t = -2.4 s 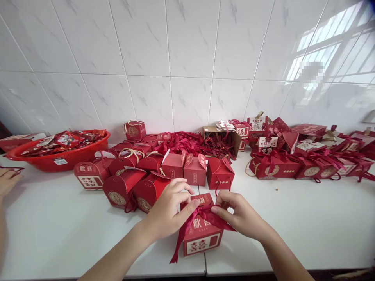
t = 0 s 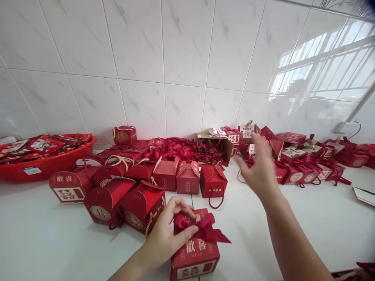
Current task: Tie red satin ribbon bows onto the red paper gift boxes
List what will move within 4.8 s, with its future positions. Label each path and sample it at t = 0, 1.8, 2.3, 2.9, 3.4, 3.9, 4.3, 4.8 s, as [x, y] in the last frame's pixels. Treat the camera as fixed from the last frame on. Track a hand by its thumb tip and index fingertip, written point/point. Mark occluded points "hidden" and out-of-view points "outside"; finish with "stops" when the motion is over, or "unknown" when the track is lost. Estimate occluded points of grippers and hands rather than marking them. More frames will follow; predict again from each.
red gift box with double-happiness label and bow: [195, 246] [297, 189] stops
red gift box with gold rope handle: [144, 208] [144, 208] [144, 208] [144, 208] [144, 208] [150, 208] [165, 231] [172, 229]
red satin ribbon: hidden [186, 133] [200, 201] [202, 210] [211, 166] [243, 204] [224, 217] [225, 222]
red satin ribbon: hidden hidden [180, 182] [184, 226] [195, 235] [218, 243] stops

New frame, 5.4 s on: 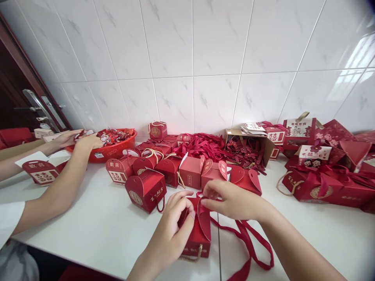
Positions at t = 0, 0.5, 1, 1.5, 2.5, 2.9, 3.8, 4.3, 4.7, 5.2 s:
red gift box with gold rope handle: [195, 229] [195, 228] [199, 227] [203, 232] [203, 229] [199, 237] stops
red satin ribbon: [258, 238] [248, 240] [215, 218] [196, 220] [218, 211] [216, 216] [202, 211] [200, 209] [199, 212] [197, 215]
left hand: [191, 210]/[193, 219] [183, 206]/[183, 206] [178, 222]/[175, 218] [184, 223]/[177, 227] [187, 208]/[184, 213] [185, 212]/[176, 225] [165, 212]/[163, 215] [171, 221]/[174, 221] [156, 215]/[157, 214] [143, 182]/[146, 176]
right hand: [204, 201]/[205, 202] [198, 199]/[200, 209] [199, 191]/[206, 208] [189, 206]/[193, 222] [218, 207]/[224, 212] [226, 223]/[232, 217] [238, 214]/[239, 217] [230, 231]/[230, 216] [244, 219]/[245, 220] [260, 189]/[257, 188]

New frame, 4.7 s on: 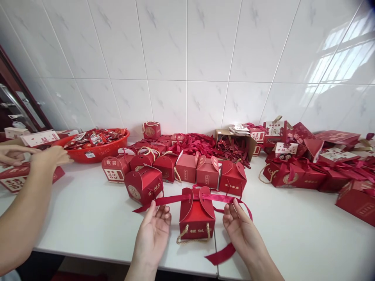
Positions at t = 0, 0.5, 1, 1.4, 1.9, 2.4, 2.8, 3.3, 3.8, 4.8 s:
red satin ribbon: [196, 197] [198, 193] [199, 194] [199, 194] [201, 194] [197, 166] [200, 158] [200, 198] stops
left hand: [158, 204]/[160, 202] [152, 169]/[153, 166] [178, 132]/[183, 134] [185, 132]/[190, 137] [203, 144]/[202, 154] [198, 163]/[203, 154] [194, 157]/[197, 142] [151, 201]/[157, 200] [191, 197]/[188, 197] [193, 198]/[179, 205]
right hand: [233, 200]/[234, 201] [244, 171]/[242, 171] [229, 142]/[224, 149] [235, 133]/[230, 143] [214, 137]/[211, 138] [210, 163]/[197, 163] [220, 165]/[206, 161] [255, 197]/[256, 197] [213, 197]/[215, 203] [216, 197]/[229, 208]

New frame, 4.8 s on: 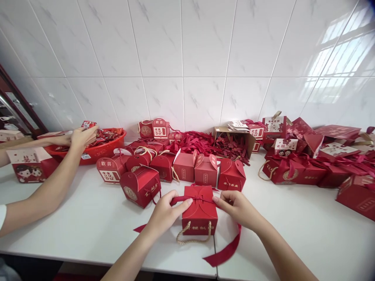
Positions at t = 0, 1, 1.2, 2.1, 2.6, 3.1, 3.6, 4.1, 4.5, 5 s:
red gift box with gold rope handle: [199, 211] [199, 215] [199, 215] [197, 217] [194, 221] [195, 217] [196, 217] [199, 214] stops
red satin ribbon: [199, 198] [210, 196] [209, 195] [202, 196] [193, 193] [197, 187] [199, 189] stops
left hand: [191, 199]/[176, 207] [205, 202]/[205, 203] [198, 194]/[199, 199] [187, 193]/[186, 200] [201, 182]/[196, 197] [196, 192]/[192, 189] [195, 197]/[196, 194] [194, 199]/[197, 196] [191, 196]/[195, 194] [196, 195]/[197, 189]
right hand: [214, 198]/[228, 208] [216, 191]/[217, 204] [217, 196]/[219, 208] [203, 194]/[200, 200] [198, 196]/[196, 200] [197, 195]/[195, 205] [200, 197]/[200, 192] [202, 199]/[196, 199] [205, 196]/[201, 199] [202, 199]/[199, 197]

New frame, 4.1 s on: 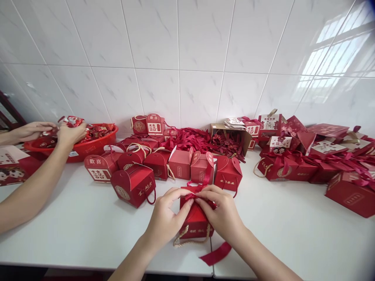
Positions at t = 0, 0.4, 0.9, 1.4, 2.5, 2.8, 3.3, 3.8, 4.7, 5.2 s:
red gift box with gold rope handle: [196, 215] [196, 214] [197, 215] [197, 214] [198, 212] [196, 210] [196, 210] [193, 207] [193, 207] [203, 206]
red satin ribbon: [196, 192] [196, 192] [195, 190] [196, 188] [197, 189] [197, 188] [198, 189] [194, 193] [192, 195] [205, 194]
left hand: [191, 199]/[193, 195] [187, 196]/[192, 193] [192, 194]/[194, 188] [195, 195]/[195, 186] [194, 195]/[200, 187] [189, 194]/[196, 183] [189, 188]/[194, 189] [154, 185]/[158, 193] [173, 193]/[167, 201] [198, 184]/[190, 189]
right hand: [199, 198]/[192, 198] [202, 195]/[198, 198] [198, 198]/[195, 196] [199, 195]/[196, 196] [200, 197]/[200, 199] [204, 196]/[203, 199] [211, 197]/[210, 201] [231, 190]/[231, 194] [226, 198]/[221, 200] [214, 188]/[222, 201]

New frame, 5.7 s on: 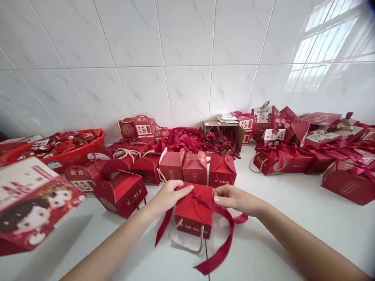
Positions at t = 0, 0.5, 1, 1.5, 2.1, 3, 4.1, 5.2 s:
red gift box with gold rope handle: [194, 210] [199, 211] [198, 212] [198, 212] [204, 213] stops
red satin ribbon: [197, 197] [200, 199] [200, 200] [202, 199] [208, 187] [198, 189] [203, 184] [201, 189]
right hand: [211, 201]/[220, 211] [219, 201]/[229, 204] [217, 188]/[226, 217] [221, 196]/[218, 204] [219, 190]/[218, 194] [205, 187]/[205, 191] [201, 188]/[205, 203] [203, 193]/[204, 201]

